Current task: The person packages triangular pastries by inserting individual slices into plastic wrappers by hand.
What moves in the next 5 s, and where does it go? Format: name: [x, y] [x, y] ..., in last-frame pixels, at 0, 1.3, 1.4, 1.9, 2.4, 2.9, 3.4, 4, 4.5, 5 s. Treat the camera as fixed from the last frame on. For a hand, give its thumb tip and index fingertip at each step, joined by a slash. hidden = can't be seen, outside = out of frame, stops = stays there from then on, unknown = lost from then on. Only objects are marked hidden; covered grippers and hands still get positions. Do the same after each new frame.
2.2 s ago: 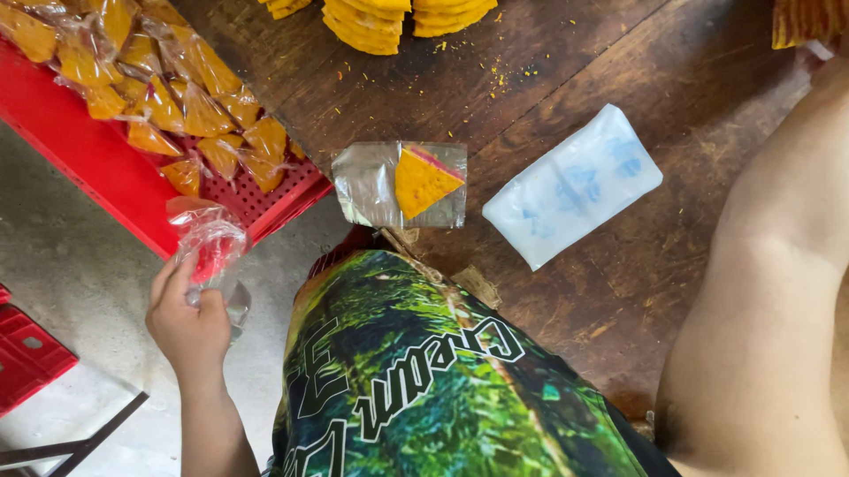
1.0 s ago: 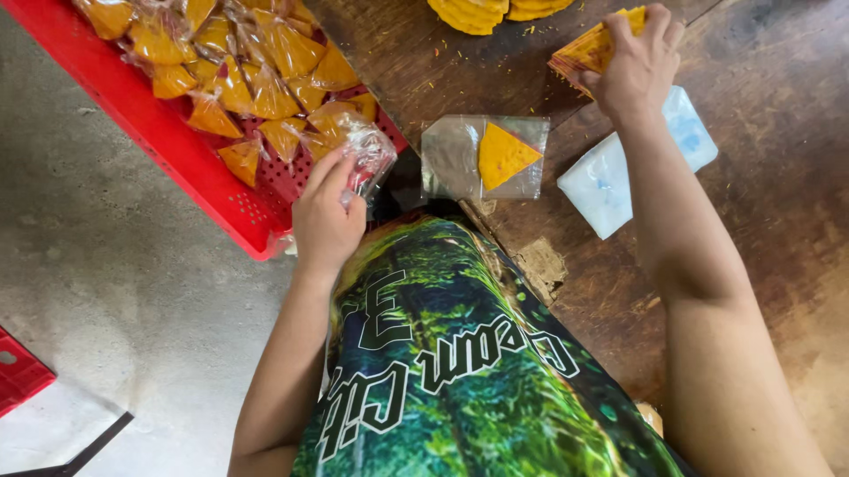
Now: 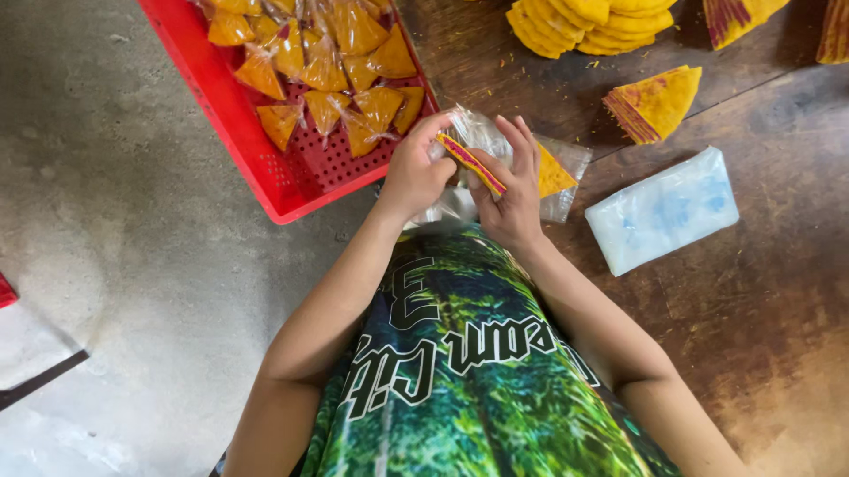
triangular yellow pastry slice: [471, 163] [507, 133] [488, 244] [465, 216] [412, 187] [357, 156] [319, 166] stops
bunch of clear plastic bags: [444, 207] [415, 219] [445, 229] [386, 219] [428, 258] [360, 260] [422, 212] [440, 233] [388, 230] [381, 218]
clear plastic bag: [471, 143] [510, 138] [484, 233] [461, 206] [462, 209] [356, 156] [319, 164] stops
clear plastic bag: hidden hidden hidden hidden hidden hidden [452, 170] [511, 195] [426, 160] [433, 147]
left hand: [452, 163]/[463, 117] [454, 175]/[452, 193] [452, 175]/[447, 197] [460, 187]/[468, 126] [473, 220]/[464, 203] [327, 191]/[321, 195] [372, 133]/[360, 152] [478, 182]/[476, 185] [464, 177]/[443, 182] [453, 186]/[448, 184]
right hand: [470, 174]/[467, 147] [510, 167]/[497, 166] [509, 174]/[497, 173] [456, 169]/[458, 166] [460, 195]/[464, 194] [353, 190]/[340, 178] [477, 153]/[476, 160] [520, 167]/[514, 153] [475, 174]/[469, 174] [465, 179]/[476, 169]

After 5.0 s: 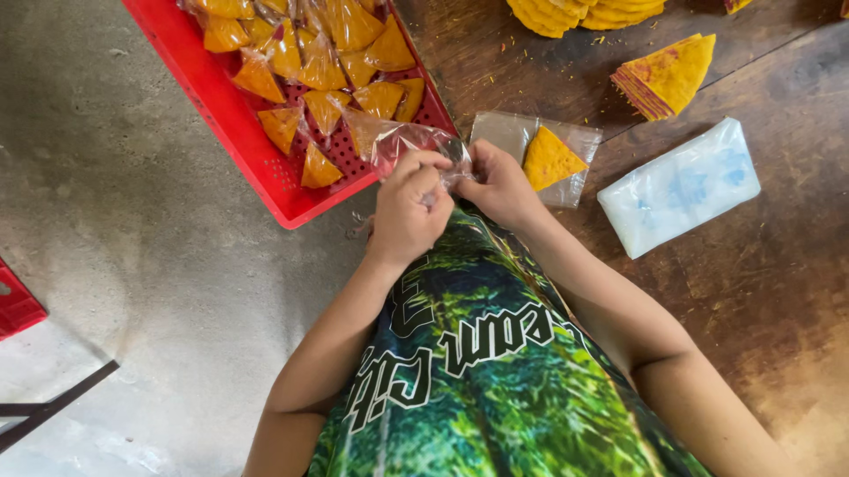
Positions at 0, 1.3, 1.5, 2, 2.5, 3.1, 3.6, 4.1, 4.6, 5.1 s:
triangular yellow pastry slice: hidden [692, 61] [529, 108] [443, 154] [463, 197] [489, 253] [454, 197] [423, 147] [451, 234] [321, 110]
bunch of clear plastic bags: [371, 225] [360, 222] [435, 221] [370, 212] [301, 204] [418, 253] [402, 234] [351, 193] [351, 220] [352, 249]
clear plastic bag: [422, 150] [442, 153] [472, 155] [435, 143] [451, 178] [485, 240] [469, 191] [420, 150] [450, 229] [321, 110]
left hand: [443, 190]/[438, 188] [433, 176]/[438, 125] [447, 170]/[454, 128] [414, 154]/[407, 106] [425, 178]/[398, 169] [442, 194]/[443, 210] [444, 185]/[444, 185] [441, 177]/[450, 144] [426, 200]/[413, 199] [317, 184]/[299, 192]
right hand: [458, 179]/[468, 169] [682, 62]/[683, 61] [531, 127]/[535, 94] [441, 170]/[432, 141] [458, 178]/[481, 179] [493, 197]/[476, 186] [478, 207]/[470, 197] [449, 160]/[444, 166] [432, 177]/[433, 185] [345, 224]/[344, 199]

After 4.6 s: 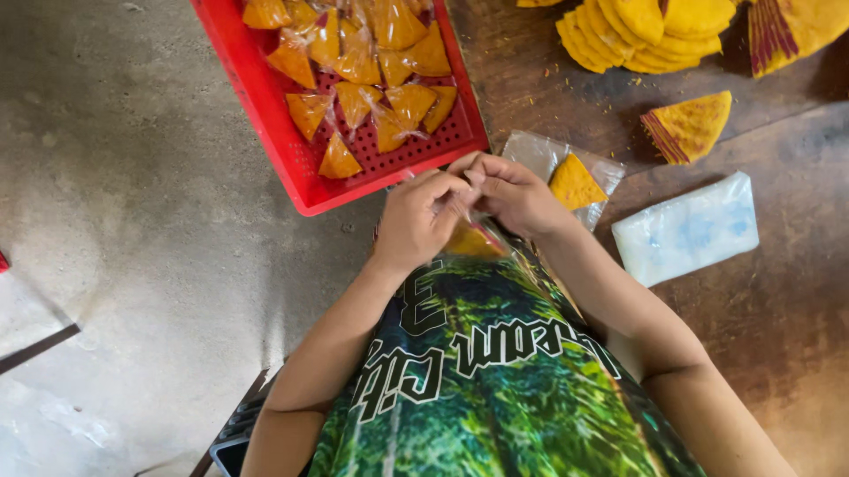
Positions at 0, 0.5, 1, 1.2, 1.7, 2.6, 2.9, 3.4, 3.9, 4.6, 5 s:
triangular yellow pastry slice: [474, 240] [371, 97] stops
triangular yellow pastry slice: hidden hidden hidden hidden hidden hidden [727, 121] [552, 115] [475, 154] [493, 71] [490, 229]
bunch of clear plastic bags: [393, 207] [393, 235] [446, 213] [441, 239] [458, 234] [373, 209] [361, 207] [441, 221] [378, 205] [376, 180] [444, 234]
clear plastic bag: [474, 235] [371, 97] stops
clear plastic bag: hidden hidden [510, 185] [519, 188] [475, 173] [459, 145] [448, 139] [492, 154] [472, 152] [495, 87] [490, 222]
left hand: [468, 200]/[454, 197] [372, 166]/[350, 172] [403, 123]/[392, 132] [469, 184]/[472, 163] [481, 180]/[453, 189] [442, 180]/[461, 132] [435, 178]/[453, 123] [474, 177]/[487, 142] [453, 176]/[466, 133] [469, 150]/[468, 155] [457, 174]/[456, 192]
right hand: [473, 180]/[472, 188] [388, 210]/[391, 186] [526, 152]/[531, 152] [538, 155]/[545, 147] [507, 164]/[499, 166] [647, 140]/[696, 101] [712, 133]/[744, 105] [567, 145]/[572, 117] [470, 181]/[482, 158] [511, 146]/[505, 137] [517, 177]/[506, 177]

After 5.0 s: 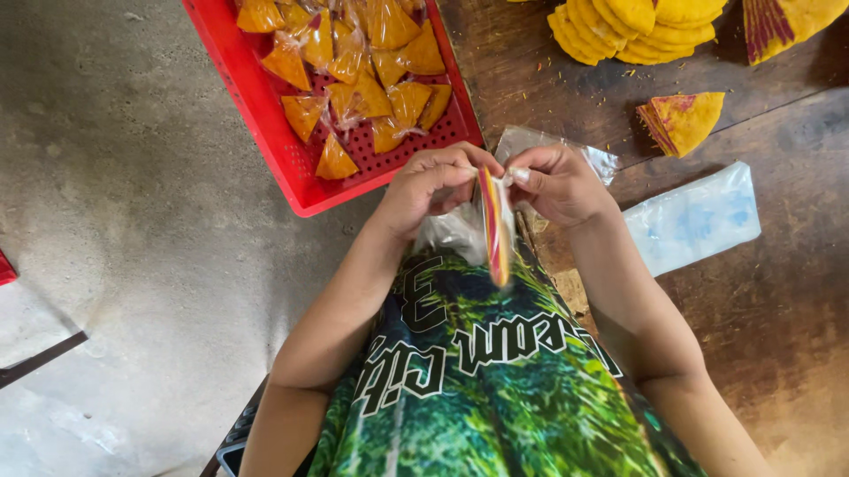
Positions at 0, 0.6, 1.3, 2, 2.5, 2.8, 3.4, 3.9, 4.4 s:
triangular yellow pastry slice: [494, 225] [449, 232] [463, 240] [349, 125] stops
bunch of clear plastic bags: [448, 233] [398, 236] [367, 180] [423, 200] [427, 228] [438, 233] [385, 195] [368, 190] [379, 202]
clear plastic bag: [494, 219] [451, 222] [463, 232] [349, 125] stops
clear plastic bag: hidden hidden hidden hidden [513, 188] [504, 189] [466, 173] [453, 150] [477, 156]
left hand: [460, 172]/[459, 190] [463, 192]/[468, 127] [464, 191]/[459, 186] [436, 158]/[419, 122] [464, 185]/[465, 184] [486, 191]/[477, 201] [460, 168]/[449, 175] [433, 176]/[440, 139] [450, 183]/[464, 139]
right hand: [520, 173]/[509, 173] [461, 173]/[465, 171] [466, 179]/[460, 183] [435, 169]/[440, 171] [516, 148]/[513, 142] [506, 150]/[504, 141] [493, 171]/[499, 154] [639, 122]/[692, 82] [734, 126]/[736, 118]

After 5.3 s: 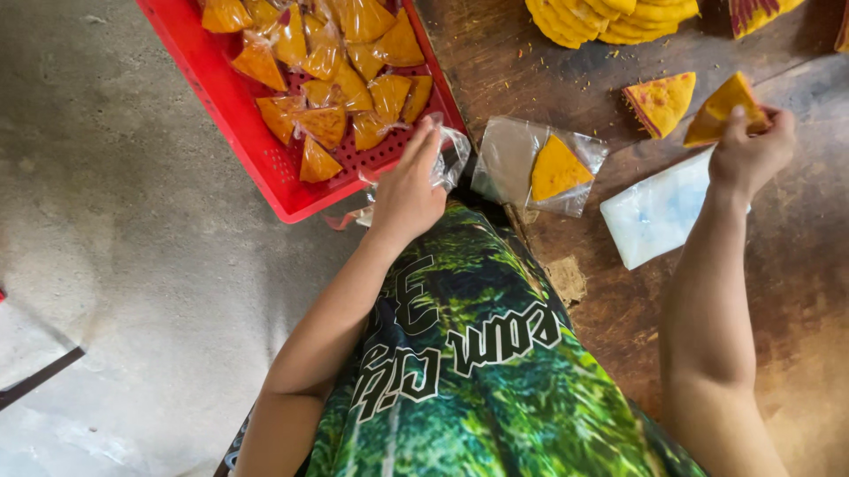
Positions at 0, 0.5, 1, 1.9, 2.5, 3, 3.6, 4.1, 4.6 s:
triangular yellow pastry slice: [724, 110] [453, 177] [430, 172] [448, 188] [460, 200] [504, 115] [486, 230] [423, 161] [435, 233]
bunch of clear plastic bags: [356, 212] [355, 215] [355, 228] [342, 229] [347, 211] [446, 247] [407, 239] [356, 205] [313, 229]
clear plastic bag: [444, 155] [434, 171] [422, 178] [424, 174] [461, 184] [501, 125] [472, 217] [423, 163] [430, 223]
left hand: [430, 184]/[433, 127] [435, 177]/[429, 123] [411, 197]/[403, 150] [416, 183]/[420, 131] [453, 211]/[442, 166] [455, 186]/[462, 190] [446, 195]/[450, 189] [439, 193]/[445, 180] [402, 194]/[394, 198]
right hand: [730, 113]/[748, 107] [456, 194]/[453, 168] [442, 190]/[437, 167] [438, 209]/[437, 169] [475, 184]/[500, 181] [493, 179]/[481, 177] [469, 210]/[467, 205] [453, 176]/[447, 175] [416, 178]/[406, 180]

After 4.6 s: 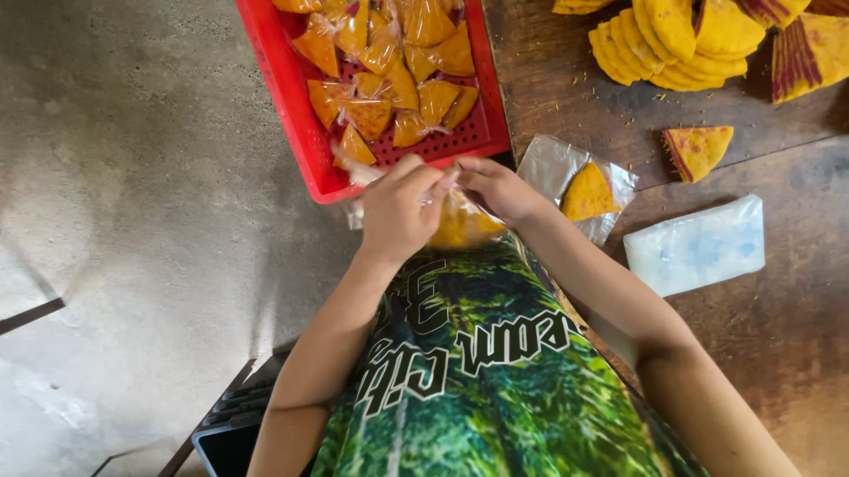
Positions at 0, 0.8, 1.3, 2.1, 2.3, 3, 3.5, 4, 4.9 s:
triangular yellow pastry slice: [464, 225] [401, 137] stops
triangular yellow pastry slice: hidden hidden hidden hidden hidden hidden hidden [712, 141] [495, 180]
bunch of clear plastic bags: [358, 192] [441, 211] [433, 222] [471, 211] [402, 208] [387, 196] [376, 187] [388, 189] [359, 166]
clear plastic bag: [462, 215] [401, 137] stops
clear plastic bag: hidden [504, 176] [506, 196] [506, 169] [453, 153] [498, 154] [474, 135] [490, 147] [494, 168]
left hand: [453, 175]/[441, 178] [474, 173]/[473, 170] [467, 170]/[478, 175] [492, 190]/[490, 190] [489, 181]/[469, 187] [480, 162]/[474, 164] [444, 158]/[458, 111] [458, 167]/[477, 123] [469, 175]/[456, 141]
right hand: [457, 169]/[446, 169] [532, 140]/[527, 149] [519, 161]/[526, 157] [526, 150]/[535, 135] [493, 181]/[489, 177] [522, 174]/[524, 158] [649, 148]/[698, 117] [702, 137]/[713, 139] [498, 197]/[518, 194]

